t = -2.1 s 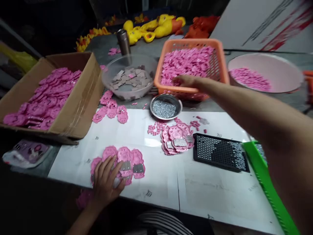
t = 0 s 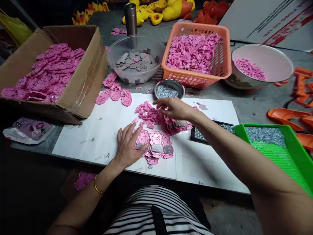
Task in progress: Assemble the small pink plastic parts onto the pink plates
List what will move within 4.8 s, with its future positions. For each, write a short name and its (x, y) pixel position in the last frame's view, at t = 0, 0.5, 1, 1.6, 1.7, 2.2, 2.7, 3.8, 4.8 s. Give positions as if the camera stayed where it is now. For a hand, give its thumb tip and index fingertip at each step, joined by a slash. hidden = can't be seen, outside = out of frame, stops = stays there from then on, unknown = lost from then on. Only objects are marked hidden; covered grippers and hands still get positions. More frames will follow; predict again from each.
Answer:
pink plate with metal insert: (142, 141) (143, 144) (143, 140) (142, 139) (142, 138) (152, 176) (153, 191) (144, 182) (149, 172)
small pink plastic clip: hidden hidden hidden hidden hidden hidden hidden (146, 125) (151, 153)
left hand: (147, 143)/(141, 127) (154, 131)/(158, 123) (142, 126)/(142, 119) (148, 139)/(140, 123) (147, 137)/(141, 122) (158, 159)/(161, 155) (160, 171)/(162, 170) (148, 157)/(155, 161) (142, 149)/(152, 148)
right hand: (158, 111)/(150, 107) (169, 112)/(160, 109) unknown

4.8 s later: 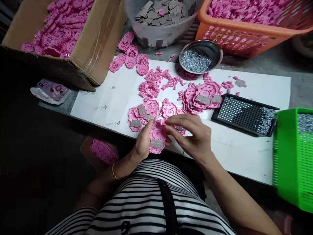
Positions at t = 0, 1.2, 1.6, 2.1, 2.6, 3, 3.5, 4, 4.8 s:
pink plate with metal insert: (157, 137) (150, 144) (123, 128) (95, 110) (85, 105) stops
pink plate with metal insert: (145, 110) (145, 110) (145, 110) (145, 110) (142, 112) (130, 135) (148, 124) (152, 134) (145, 133)
small pink plastic clip: (162, 122) (156, 141) hidden hidden hidden hidden hidden hidden hidden
left hand: (152, 119)/(163, 120) (154, 144)/(156, 143) (122, 119)/(124, 122) (97, 102)/(98, 100) (84, 97)/(84, 95) (136, 111)/(145, 123) (154, 121)/(157, 108) (159, 118)/(164, 128) (149, 117)/(155, 126)
right hand: (166, 127)/(166, 123) (156, 143)/(156, 142) (158, 140)/(157, 128) (154, 116)/(152, 108) (146, 114)/(136, 103) (143, 132)/(129, 126) (178, 96)/(180, 99) (157, 112)/(155, 113) (152, 105)/(148, 105)

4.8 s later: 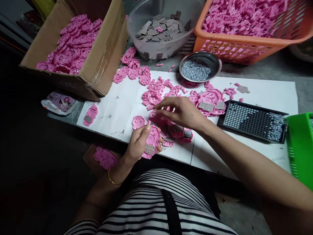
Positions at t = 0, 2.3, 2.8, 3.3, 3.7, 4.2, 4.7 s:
pink plate with metal insert: (151, 142) (149, 142) (151, 140) (152, 139) (152, 143) (147, 144) (134, 141)
small pink plastic clip: (151, 108) (151, 127) (151, 125) (152, 126) (150, 126) (153, 141) (138, 137)
left hand: (154, 126)/(161, 135) (148, 124)/(154, 128) (145, 124)/(149, 123) (143, 123)/(149, 120) (149, 126)/(155, 131) (151, 145)/(152, 145) (136, 139)/(137, 141)
right hand: (156, 114)/(152, 114) (159, 143)/(153, 141) (158, 133)/(152, 126) (158, 130)/(157, 126) (152, 130)/(152, 128) (152, 143)/(151, 141) (148, 147)/(145, 134)

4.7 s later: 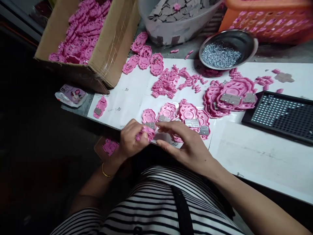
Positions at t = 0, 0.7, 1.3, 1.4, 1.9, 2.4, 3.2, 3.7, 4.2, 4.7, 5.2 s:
pink plate with metal insert: (146, 134) (163, 174) (164, 178) (163, 173) (123, 124) (110, 109) stops
pink plate with metal insert: (149, 119) (149, 119) (149, 119) (149, 119) (149, 119) (149, 119) (150, 120) (149, 119) (171, 129) (168, 135) (166, 136)
small pink plastic clip: (150, 131) (161, 166) (163, 170) (162, 162) hidden hidden hidden hidden hidden hidden hidden
left hand: (147, 132)/(149, 134) (161, 172)/(162, 178) (161, 175)/(150, 181) (160, 165)/(151, 174) (122, 122)/(123, 123) (107, 109)/(107, 111) (155, 117)/(147, 106) (154, 113)/(149, 105) (184, 120)/(179, 122) (172, 116)/(176, 131) (167, 116)/(172, 127)
right hand: (161, 141)/(158, 128) (165, 171)/(165, 173) (168, 178)/(169, 176) (168, 168)/(168, 167) (158, 137)/(157, 126) (185, 129)/(180, 125) (199, 84)/(199, 84) (199, 84)/(198, 85) (171, 109)/(169, 113) (167, 112)/(169, 120) (181, 91)/(171, 93)

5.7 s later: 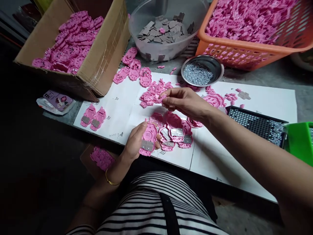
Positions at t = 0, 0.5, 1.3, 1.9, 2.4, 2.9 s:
pink plate with metal insert: (148, 139) (150, 137) (148, 139) (149, 142) (149, 145) (137, 140)
small pink plastic clip: (163, 98) (153, 119) (146, 123) (146, 124) (148, 127) (143, 139)
left hand: (149, 122)/(156, 125) (146, 117)/(152, 119) (142, 122)/(149, 119) (142, 123)/(149, 120) (147, 127)/(150, 136) (140, 141)/(144, 145)
right hand: (160, 101)/(160, 104) (153, 119)/(150, 112) (149, 126)/(149, 122) (150, 128)/(151, 125) (150, 134)/(149, 133) (143, 142)/(141, 133)

